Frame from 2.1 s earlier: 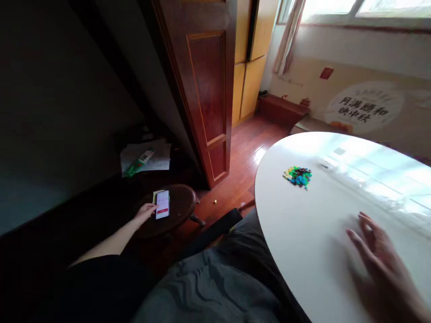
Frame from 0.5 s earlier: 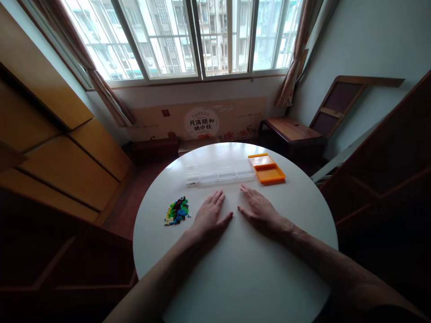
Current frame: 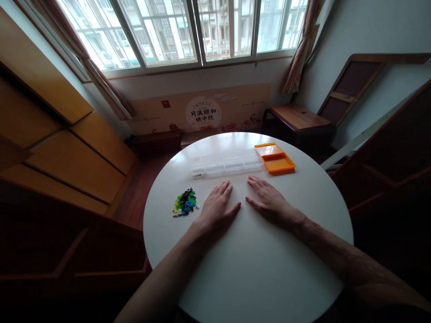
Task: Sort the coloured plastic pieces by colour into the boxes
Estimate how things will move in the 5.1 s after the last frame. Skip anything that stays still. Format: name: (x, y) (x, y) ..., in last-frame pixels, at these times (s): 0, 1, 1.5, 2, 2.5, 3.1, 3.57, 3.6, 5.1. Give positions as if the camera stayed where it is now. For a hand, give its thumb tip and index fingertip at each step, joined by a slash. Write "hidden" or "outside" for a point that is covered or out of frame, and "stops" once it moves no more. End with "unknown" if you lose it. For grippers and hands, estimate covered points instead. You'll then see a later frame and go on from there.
pile of coloured plastic pieces: (185, 203) (185, 203) (185, 203) (185, 203) (193, 202) (233, 192) (227, 192) stops
left hand: (240, 204)/(235, 187) (240, 206)/(234, 187) (238, 205)/(234, 188) (205, 198)/(197, 179) (206, 210)/(199, 184) (243, 195)/(238, 179) (230, 188)/(228, 175) (228, 187)/(226, 175) (220, 182)/(214, 173)
right hand: (247, 198)/(246, 182) (243, 196)/(244, 182) (247, 192)/(244, 182) (247, 191)/(245, 183) (246, 191)/(245, 183) (246, 190)/(245, 183) (245, 189)/(242, 181) (244, 188)/(242, 181) (242, 182)/(241, 167)

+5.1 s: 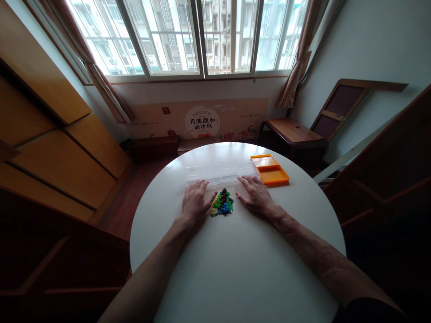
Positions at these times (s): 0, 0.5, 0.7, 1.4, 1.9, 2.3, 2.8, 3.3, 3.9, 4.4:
left hand: (215, 192)/(210, 182) (216, 192)/(210, 182) (215, 192)/(209, 183) (217, 194)/(213, 185) (224, 213)/(221, 200) (222, 207)/(221, 202) (220, 203)/(220, 203) (225, 210)/(225, 207) stops
right hand: (237, 193)/(237, 177) (238, 192)/(238, 178) (238, 193)/(238, 179) (239, 192)/(238, 180) (231, 209)/(224, 198) (233, 205)/(228, 202) (233, 205)/(230, 203) (232, 208)/(231, 208) stops

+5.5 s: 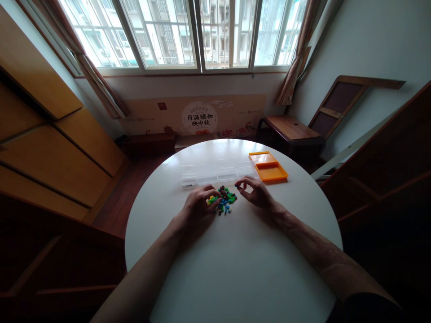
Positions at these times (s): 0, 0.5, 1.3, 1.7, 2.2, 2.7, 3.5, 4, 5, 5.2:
orange plastic box: (268, 168) (268, 168) (264, 169) stops
small blue plastic piece: (236, 186) (257, 172) hidden hidden hidden hidden hidden hidden hidden hidden
left hand: (220, 199)/(220, 199) (210, 187)/(208, 181) (210, 187)/(213, 180) (207, 190)/(218, 180) (207, 186)/(214, 178) (185, 182)/(183, 180) (190, 189)/(188, 181) (194, 187)/(193, 184) (213, 189)/(219, 183) (212, 189)/(218, 183)
right hand: (239, 188)/(236, 187) (258, 172)/(255, 173) (253, 178)/(250, 179) (253, 178)/(249, 179) (251, 176)/(248, 177) (257, 175)/(257, 177) (247, 184)/(242, 180) (249, 183)/(246, 183) (246, 182)/(243, 182) (246, 182)/(242, 180)

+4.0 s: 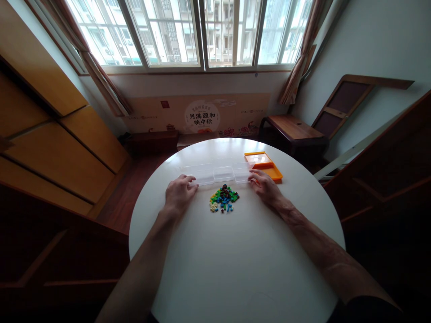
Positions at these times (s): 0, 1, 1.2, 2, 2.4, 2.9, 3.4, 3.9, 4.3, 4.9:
small blue plastic piece: hidden hidden hidden hidden hidden hidden (230, 196) (257, 172) hidden hidden
left hand: (197, 185)/(196, 182) (215, 187)/(221, 182) (215, 187)/(221, 181) (220, 202)/(223, 200) (219, 201)/(222, 201) (220, 198)/(221, 200) (228, 199)/(226, 199) (222, 196)/(223, 196) (220, 200)/(221, 200) (228, 208)/(228, 204)
right hand: (252, 182)/(249, 182) (249, 181)/(245, 181) (248, 181)/(244, 179) (240, 195)/(236, 196) (239, 195)/(238, 197) (235, 202)/(232, 202) (232, 201)/(232, 198) (257, 174)/(257, 176) (255, 178)/(253, 179) (239, 197)/(238, 199)

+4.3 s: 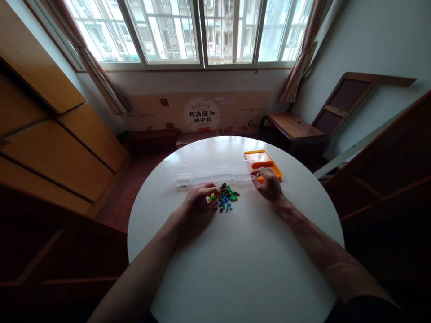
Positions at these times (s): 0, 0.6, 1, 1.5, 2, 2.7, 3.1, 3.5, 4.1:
small blue plastic piece: hidden hidden hidden (223, 200) (227, 198) (230, 198) (254, 170) (258, 171) (258, 171)
left hand: (218, 199)/(219, 199) (226, 207)/(226, 203) (225, 204)/(226, 203) (227, 204)/(226, 203) (226, 199)/(226, 199) (229, 200)/(228, 199) (222, 194)/(221, 196) stops
right hand: (253, 176)/(252, 177) (237, 196)/(236, 197) (236, 197)/(234, 198) (235, 197)/(233, 198) (232, 202)/(232, 199) (232, 201)/(232, 200) (255, 172)/(255, 174) (259, 175)/(256, 172) (251, 182)/(249, 180)

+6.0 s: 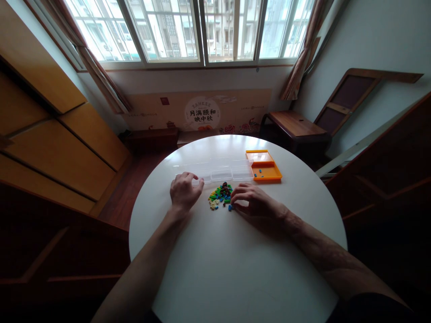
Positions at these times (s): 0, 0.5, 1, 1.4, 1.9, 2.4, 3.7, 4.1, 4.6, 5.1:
small blue plastic piece: (231, 201) (234, 199) (261, 171) (261, 172) (262, 175) (262, 175) (262, 175) (262, 175) (262, 175) hidden
small blue plastic piece: (230, 208) (230, 208) (230, 208) (229, 206) (232, 195) (257, 171) hidden (255, 175) stops
small blue plastic piece: hidden hidden hidden hidden hidden hidden (222, 191) (231, 195) (237, 191) (259, 170)
left hand: (201, 179)/(198, 181) (219, 194)/(218, 195) (228, 211)/(228, 207) (228, 207)/(230, 207) (232, 198)/(231, 197) (221, 190)/(220, 192) (223, 193)/(222, 193) (230, 200)/(227, 197) (229, 199)/(226, 195) (212, 194)/(214, 194)
right hand: (234, 205)/(232, 208) (235, 199)/(234, 201) (262, 172)/(261, 172) (248, 181)/(245, 181) (235, 199)/(233, 199) (258, 172)/(258, 172) (240, 190)/(238, 191) (235, 198)/(233, 197) (237, 193)/(237, 193) (260, 171)/(261, 172)

